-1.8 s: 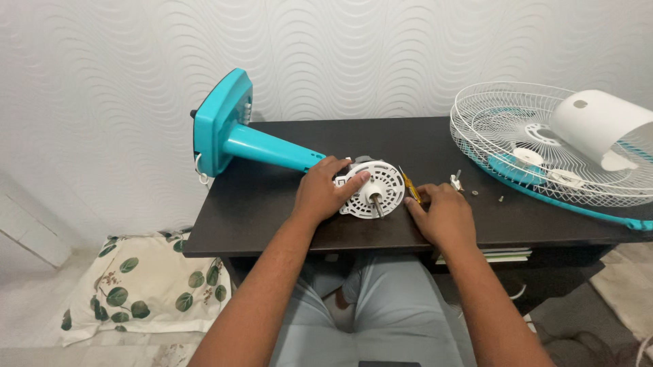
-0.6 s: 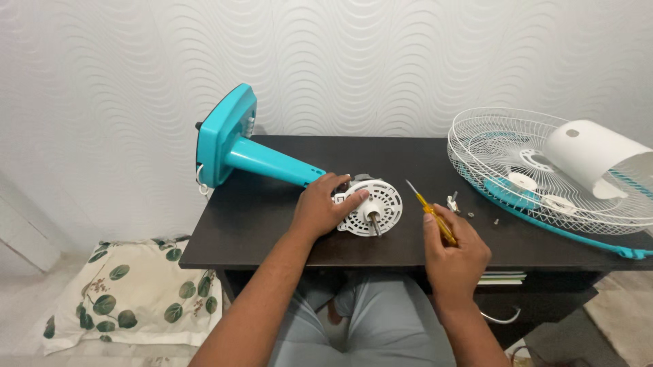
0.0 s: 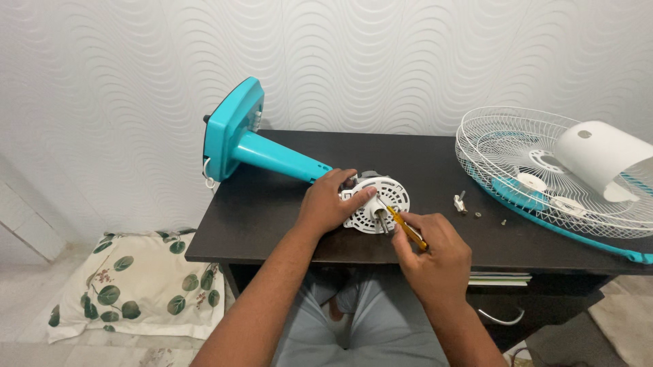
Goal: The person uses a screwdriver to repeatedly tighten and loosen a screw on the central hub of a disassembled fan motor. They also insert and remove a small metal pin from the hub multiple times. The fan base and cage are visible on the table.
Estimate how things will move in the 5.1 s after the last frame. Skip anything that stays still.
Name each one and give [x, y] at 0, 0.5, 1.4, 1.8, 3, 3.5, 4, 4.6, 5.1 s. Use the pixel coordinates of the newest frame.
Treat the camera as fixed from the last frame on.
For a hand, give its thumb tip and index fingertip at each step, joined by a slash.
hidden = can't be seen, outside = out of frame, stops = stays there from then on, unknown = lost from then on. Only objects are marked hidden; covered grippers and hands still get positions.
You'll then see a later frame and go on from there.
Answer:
yellow-handled screwdriver: [403, 223] [403, 222] [401, 221] [398, 222] [402, 210] [402, 210] [402, 208] [402, 214] [405, 213]
left hand: [375, 193]/[354, 174] [374, 192]/[354, 177] [373, 192]/[353, 177] [373, 193]/[353, 177] [375, 203]/[379, 176] [375, 199]/[380, 180] [373, 197]/[372, 172] [374, 198]/[372, 175] [374, 199]/[371, 177]
right hand: [397, 226]/[405, 215] [397, 225]/[405, 214] [396, 222]/[404, 213] [392, 222]/[400, 216] [399, 211]/[406, 209] stops

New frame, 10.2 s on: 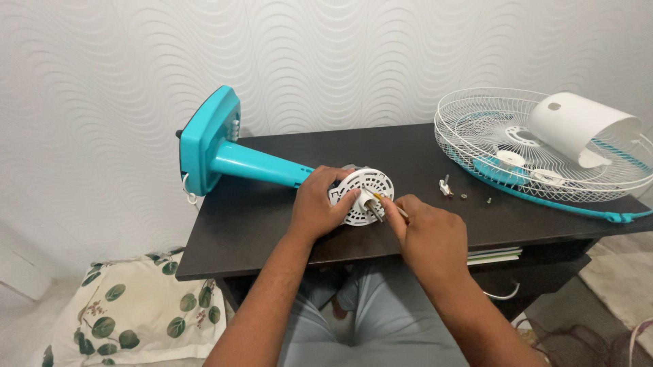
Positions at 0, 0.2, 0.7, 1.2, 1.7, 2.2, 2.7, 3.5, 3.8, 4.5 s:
yellow-handled screwdriver: [388, 203] [391, 202] [390, 204] [382, 196] stops
right hand: [383, 205]/[397, 209] [385, 206]/[397, 200] [384, 209]/[395, 201] [384, 203]/[396, 198] [374, 201]/[387, 201] [381, 204]/[390, 202] [386, 221]/[387, 210] [375, 205]/[387, 200] [381, 212]/[387, 201] [381, 199]/[386, 198]

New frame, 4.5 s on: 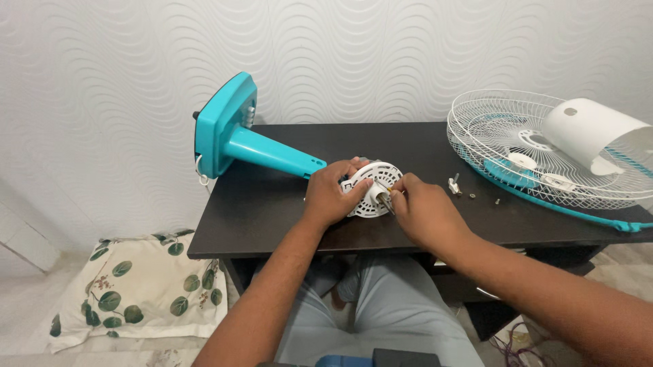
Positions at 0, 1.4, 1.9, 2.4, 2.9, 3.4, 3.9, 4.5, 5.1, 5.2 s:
yellow-handled screwdriver: [390, 191] [386, 186] [389, 189] [415, 178] [437, 190] [426, 190] [518, 198] [512, 196] [421, 211] [411, 213]
teal fan base with white motor head: [285, 157] [283, 154] [285, 155] [288, 153] [300, 144] [287, 155] stops
left hand: [369, 183]/[359, 182] [370, 182]/[357, 178] [370, 184]/[358, 179] [372, 184]/[362, 176] [382, 176]/[356, 168] [373, 186]/[349, 179] [362, 174]/[345, 182] [359, 169]/[342, 186] stops
right hand: [394, 194]/[399, 193] [405, 209]/[401, 192] [395, 197]/[399, 201] [421, 185]/[417, 184] [430, 191]/[434, 200] [421, 193]/[425, 203] [507, 194]/[517, 197] [503, 198]/[516, 201] [410, 212]/[414, 202] [403, 212]/[403, 200]

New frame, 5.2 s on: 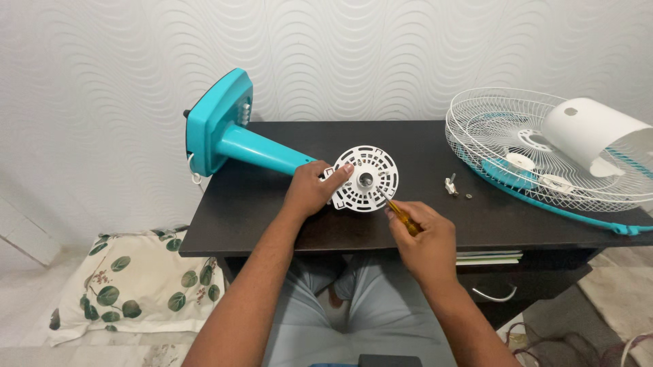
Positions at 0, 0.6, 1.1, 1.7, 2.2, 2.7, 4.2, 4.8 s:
yellow-handled screwdriver: [399, 213] [392, 212] [377, 209] [379, 204] [377, 205] [381, 203] [405, 230] [406, 234]
left hand: [350, 169]/[336, 185] [349, 169]/[335, 185] [351, 172]/[337, 181] [353, 176]/[338, 184] [354, 176]/[338, 186] [353, 176]/[337, 184] [359, 180]/[336, 181] [364, 186]/[337, 185]
right hand: [391, 212]/[391, 200] [383, 214]/[386, 204] [369, 206]/[373, 197] [372, 204]/[377, 197] [371, 204]/[377, 195] [374, 204]/[379, 196] [406, 233]/[409, 225] [405, 229]/[405, 226]

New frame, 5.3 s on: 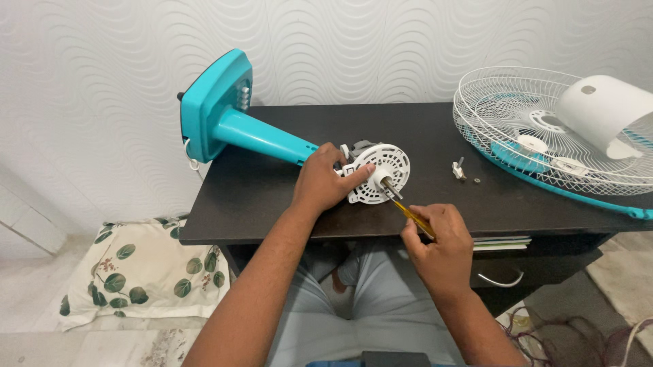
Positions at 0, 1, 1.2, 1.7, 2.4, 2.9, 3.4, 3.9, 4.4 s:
right hand: [410, 222]/[413, 209] [408, 219]/[411, 207] [408, 216]/[412, 205] [405, 214]/[409, 206] [421, 207]/[423, 207] [410, 216]/[416, 210] [408, 214]/[415, 216] [407, 219]/[414, 212] [405, 212]/[407, 208]

